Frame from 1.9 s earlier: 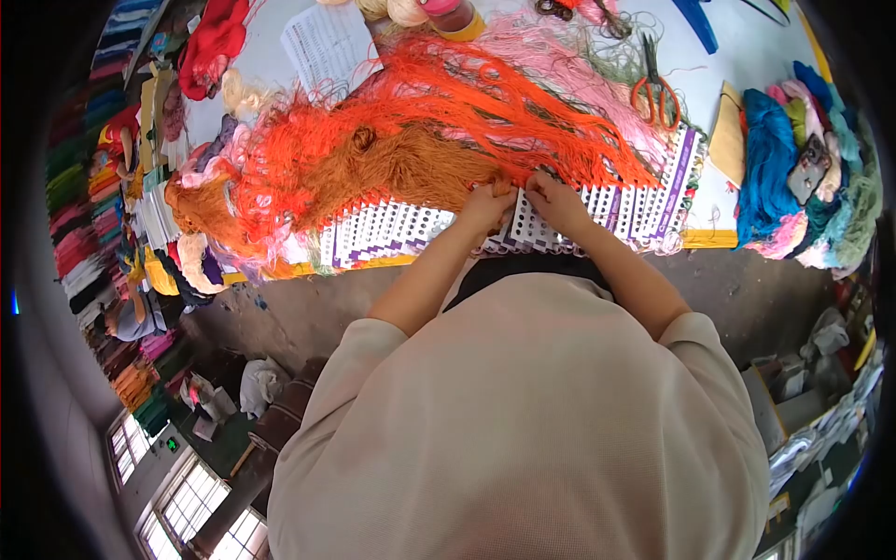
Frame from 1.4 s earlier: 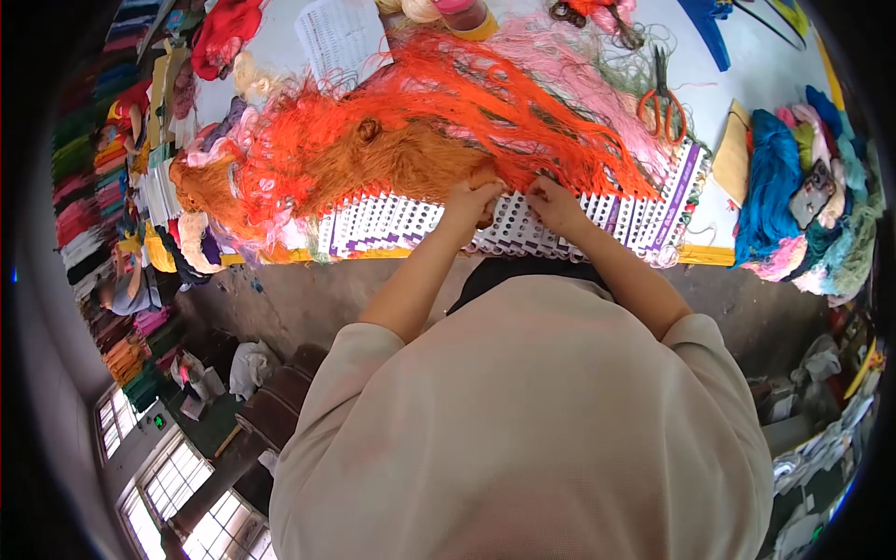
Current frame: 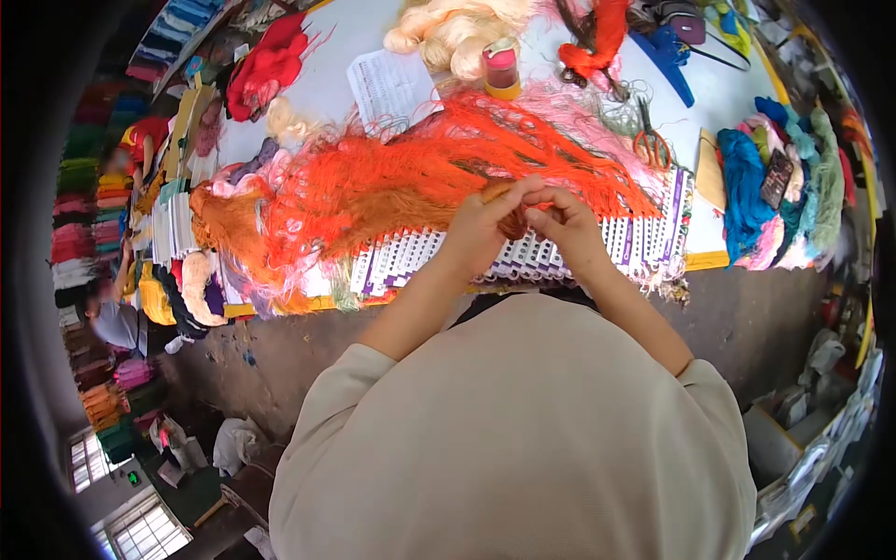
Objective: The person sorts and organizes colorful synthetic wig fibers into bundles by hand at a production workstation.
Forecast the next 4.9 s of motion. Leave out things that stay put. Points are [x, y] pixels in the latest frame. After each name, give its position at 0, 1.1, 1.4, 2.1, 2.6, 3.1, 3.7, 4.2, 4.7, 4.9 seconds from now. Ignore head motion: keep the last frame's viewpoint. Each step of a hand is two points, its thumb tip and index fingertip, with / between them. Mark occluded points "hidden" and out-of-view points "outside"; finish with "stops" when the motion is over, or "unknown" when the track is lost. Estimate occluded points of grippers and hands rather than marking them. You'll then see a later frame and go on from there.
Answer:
brown fiber bundle: [413, 207] [426, 210] [390, 216] [458, 226] [510, 256] [422, 209] [456, 189] [476, 178] [464, 178] [469, 175]
left hand: [512, 188]/[533, 185] [543, 199]/[552, 199] [538, 204]/[547, 202] [540, 214]/[544, 214] [539, 200]/[549, 207] [339, 105]/[343, 108] [553, 215]/[552, 221] [574, 224]/[570, 225] [548, 208]/[549, 212] [558, 205]/[558, 208]
right hand: [533, 213]/[532, 207] [562, 217]/[561, 219] [553, 216]/[549, 217] [552, 229]/[548, 233] [618, 282]/[617, 282] [729, 401]/[728, 406] [594, 226]/[594, 228] [575, 221]/[574, 220] stops

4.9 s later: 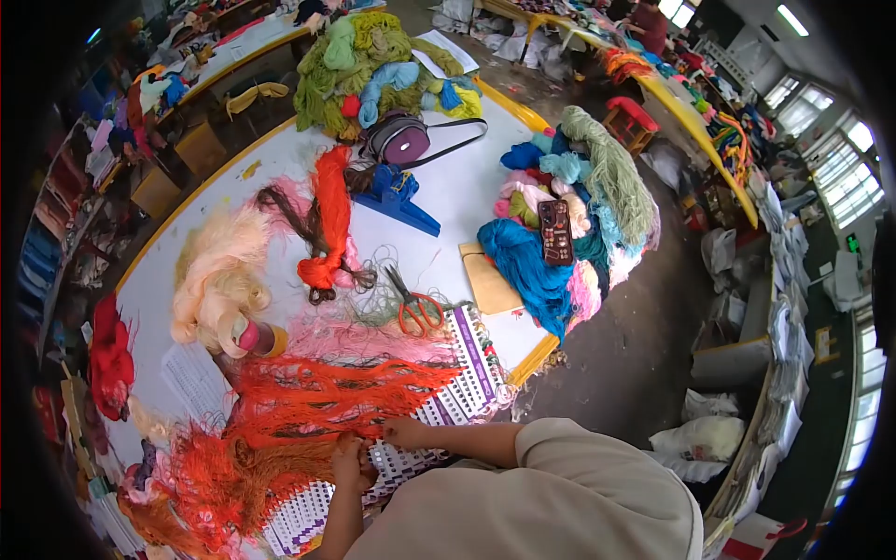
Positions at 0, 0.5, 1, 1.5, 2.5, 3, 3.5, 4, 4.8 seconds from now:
brown fiber bundle: [280, 463] [287, 466] [278, 473] [238, 505] [267, 480] [269, 482] [298, 463] stops
left hand: [360, 441]/[361, 444] [384, 448]/[389, 443] [294, 452]/[296, 459] [287, 471]/[290, 456] [202, 457]/[205, 450] [323, 454]/[332, 445] [385, 435]/[381, 434] [393, 437]/[390, 441] [390, 439]/[388, 443]
right hand: [385, 438]/[388, 439] [382, 443]/[385, 445] [385, 453]/[387, 443] [337, 471]/[338, 462] [523, 387]/[517, 390] [445, 389]/[445, 392] [392, 430]/[391, 430] stops

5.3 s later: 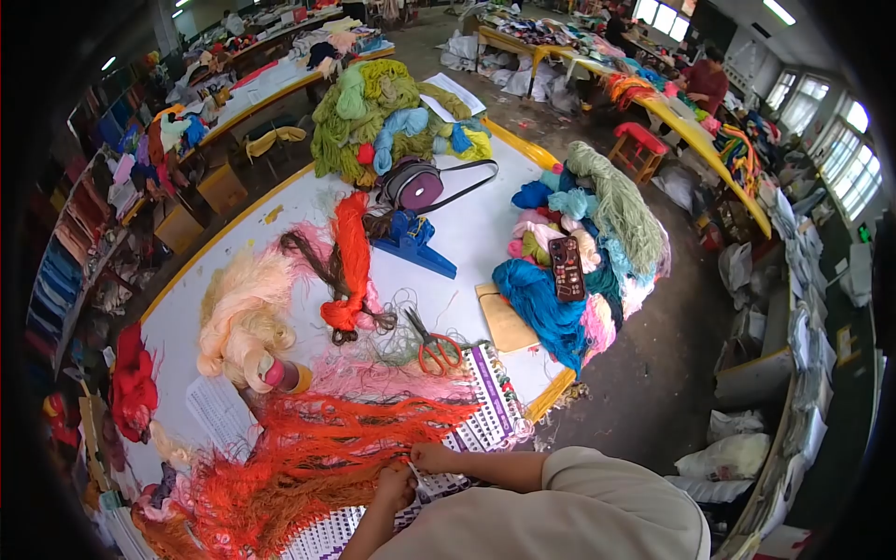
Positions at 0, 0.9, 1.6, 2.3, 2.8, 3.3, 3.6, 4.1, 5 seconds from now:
brown fiber bundle: [316, 490] [320, 496] [310, 497] [320, 491] [321, 490] [308, 498] [303, 497] [271, 525] [297, 505]
left hand: [412, 468]/[412, 474] [400, 462]/[407, 464] [375, 452]/[380, 455] [411, 469]/[415, 455] [412, 467]/[417, 454] [371, 467]/[375, 470] [243, 473]/[249, 477] [307, 499]/[316, 490] [230, 483]/[235, 474]
right hand: [412, 464]/[415, 463] [418, 462]/[418, 463] [423, 461]/[421, 463] [403, 466]/[407, 469] [403, 456]/[406, 446] [425, 471]/[417, 458] [428, 473]/[418, 460] [374, 493]/[373, 481] [500, 471]/[492, 479]

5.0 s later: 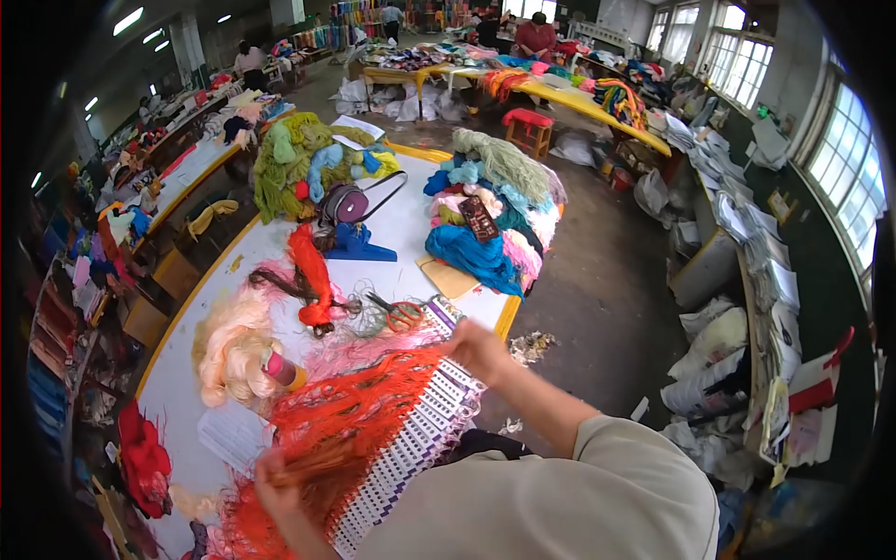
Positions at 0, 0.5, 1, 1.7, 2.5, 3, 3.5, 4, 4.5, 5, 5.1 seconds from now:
brown fiber bundle: [322, 469] [320, 460] [339, 448] [348, 445] [346, 447] [311, 452] [301, 493] [316, 492] [297, 492] [314, 466] [328, 455]
left hand: [256, 464]/[259, 453] [303, 452]/[306, 450] [397, 407]/[404, 410] [418, 403]/[418, 405] [420, 399]/[423, 398] [270, 457]/[279, 457] [351, 421]/[360, 411] [367, 419]/[377, 415] [301, 444]/[302, 446] [340, 431]/[346, 424] [389, 412]/[395, 410]
right hand: [464, 324]/[461, 333] [485, 279]/[484, 287] [423, 381]/[424, 380] [419, 395]/[418, 391] [418, 395]/[422, 395] [428, 395]/[418, 390] [374, 421]/[368, 418] [388, 420]/[387, 424] [447, 324]/[448, 330] [492, 300]/[488, 300] [450, 343]/[448, 344]

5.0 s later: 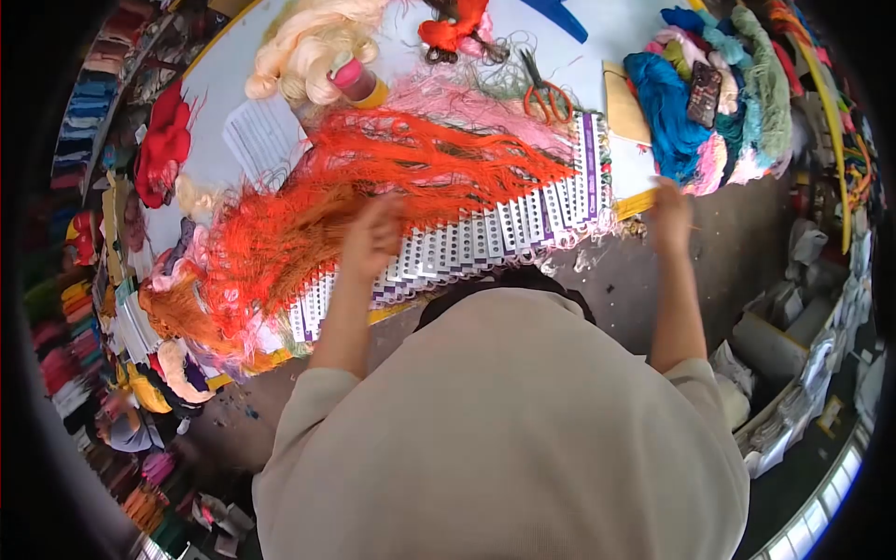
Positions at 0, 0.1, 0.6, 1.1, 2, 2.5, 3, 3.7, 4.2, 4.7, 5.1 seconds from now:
brown fiber bundle: [319, 235] [346, 221] [392, 204] [393, 195] [390, 210] [344, 211] [300, 247] [331, 217] [397, 203] [402, 198] [403, 191]
left hand: [378, 203]/[390, 197] [452, 210]/[460, 210] [507, 208]/[507, 213] [497, 194]/[504, 198] [514, 216]/[519, 215] [289, 180]/[301, 179] [391, 194]/[432, 184] [256, 208]/[262, 197] [518, 205]/[518, 209] [518, 204]/[519, 207] [510, 194]/[517, 193]
right hand: [661, 194]/[656, 188] [580, 188]/[577, 185] [513, 201]/[517, 197] [514, 206]/[515, 202] [513, 199]/[509, 195] [507, 220]/[508, 205] [432, 217]/[429, 208] [758, 228]/[759, 234] [526, 198]/[528, 198] stops

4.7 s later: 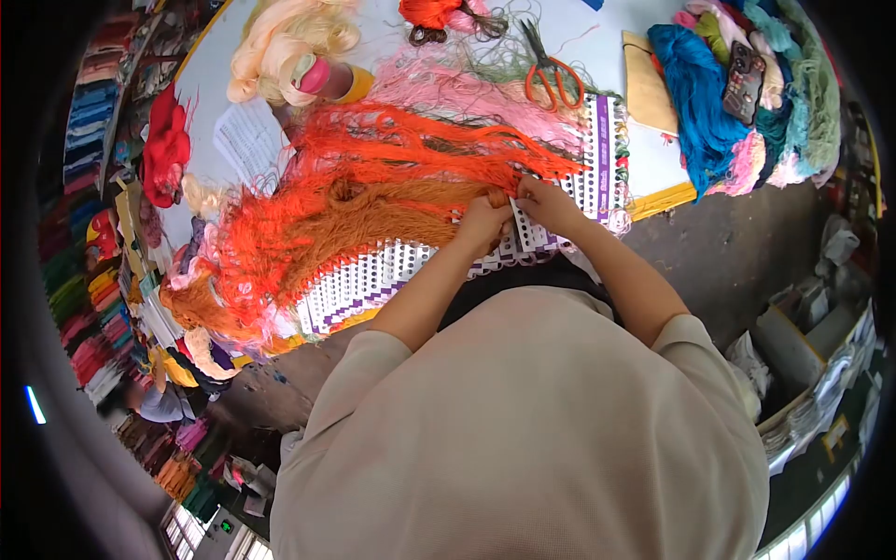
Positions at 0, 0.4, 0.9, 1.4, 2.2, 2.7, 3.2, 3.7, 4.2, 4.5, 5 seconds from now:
brown fiber bundle: [385, 210] [379, 210] [345, 226] [287, 283] [299, 338] [308, 279] [391, 219] [399, 212] [394, 208] [402, 208] [404, 225]
left hand: [514, 210]/[514, 214] [499, 206]/[508, 204] [432, 205]/[433, 215] [335, 241]/[366, 227] [360, 293]/[382, 292] [341, 232]/[351, 225] [517, 203]/[520, 207] [529, 203]/[528, 209] [510, 203]/[517, 202] [535, 214]/[545, 214] [379, 208]/[389, 215]
right hand: [520, 204]/[525, 200] [521, 208]/[522, 203] [518, 221]/[521, 205] [490, 227]/[496, 215] [439, 329]/[436, 330] [778, 230]/[772, 230] [557, 188]/[559, 187] [535, 197]/[539, 194] [537, 200]/[538, 199] [533, 199]/[528, 193] [534, 217]/[534, 200]

